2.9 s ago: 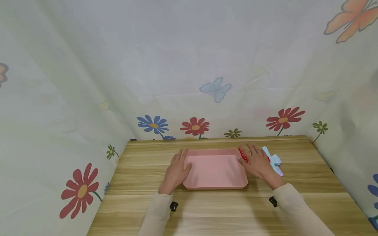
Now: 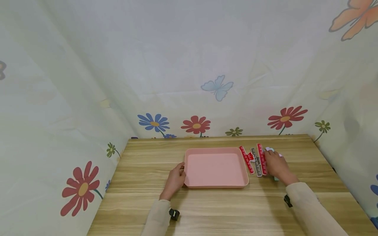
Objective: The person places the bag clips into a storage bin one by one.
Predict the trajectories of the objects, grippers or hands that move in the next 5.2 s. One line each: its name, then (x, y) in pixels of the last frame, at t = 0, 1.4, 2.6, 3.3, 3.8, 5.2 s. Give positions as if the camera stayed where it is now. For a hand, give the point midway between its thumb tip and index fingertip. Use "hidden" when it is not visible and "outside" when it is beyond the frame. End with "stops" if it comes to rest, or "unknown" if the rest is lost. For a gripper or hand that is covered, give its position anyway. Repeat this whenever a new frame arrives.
red bag clip: (263, 159) (250, 156) (228, 156) (214, 160) (205, 164) (191, 169)
right hand: (259, 155) (247, 152) (225, 153) (212, 158) (203, 161) (190, 166)

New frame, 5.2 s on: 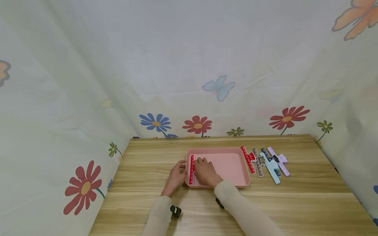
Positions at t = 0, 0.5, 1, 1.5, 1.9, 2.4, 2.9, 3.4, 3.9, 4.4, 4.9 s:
right hand: (191, 166) (194, 164) (200, 164) (208, 162) (215, 159) (228, 159) (245, 158) (261, 159) (266, 161) stops

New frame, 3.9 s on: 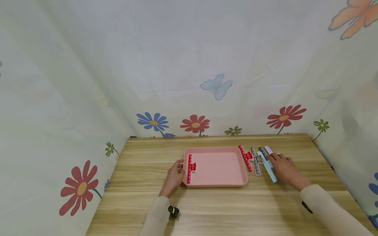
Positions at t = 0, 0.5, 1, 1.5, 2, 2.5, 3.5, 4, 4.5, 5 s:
light blue bag clip: (268, 166) (267, 166) (266, 165) (268, 164) (264, 161) (258, 159) (241, 157) (231, 156) (219, 160) (209, 164)
right hand: (264, 160) (263, 160) (262, 159) (266, 160) (262, 158) (256, 157) (238, 154) (228, 153) (216, 157) (208, 162)

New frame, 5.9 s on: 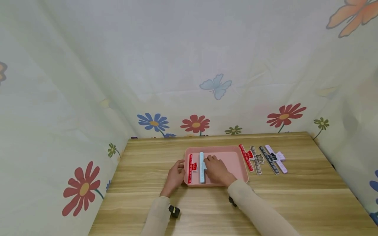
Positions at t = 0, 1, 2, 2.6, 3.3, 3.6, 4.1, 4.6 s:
right hand: (201, 164) (197, 165) (209, 163) (219, 161) (235, 152) (243, 151) (251, 152) (252, 155)

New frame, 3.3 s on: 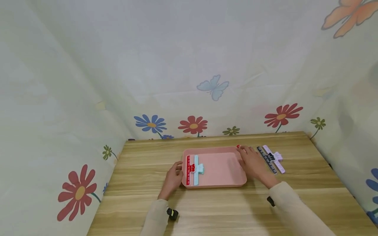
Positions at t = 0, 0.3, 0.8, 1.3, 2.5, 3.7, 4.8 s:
gray bag clip with white edge: (255, 160) (255, 160) (255, 160) (255, 160) (254, 161) (250, 155) (228, 159)
right hand: (233, 153) (241, 151) (249, 152) (250, 155) (251, 158) (247, 152) (225, 157)

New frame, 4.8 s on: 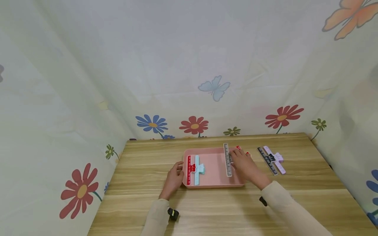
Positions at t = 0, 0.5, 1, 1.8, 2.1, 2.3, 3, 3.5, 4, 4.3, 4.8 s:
gray bag clip with white edge: (228, 159) (219, 164) (212, 169) (205, 169) stops
right hand: (225, 157) (216, 161) (210, 166) (203, 167) (202, 167) (202, 167) (208, 165) (213, 163) (219, 158) (225, 155) (236, 153)

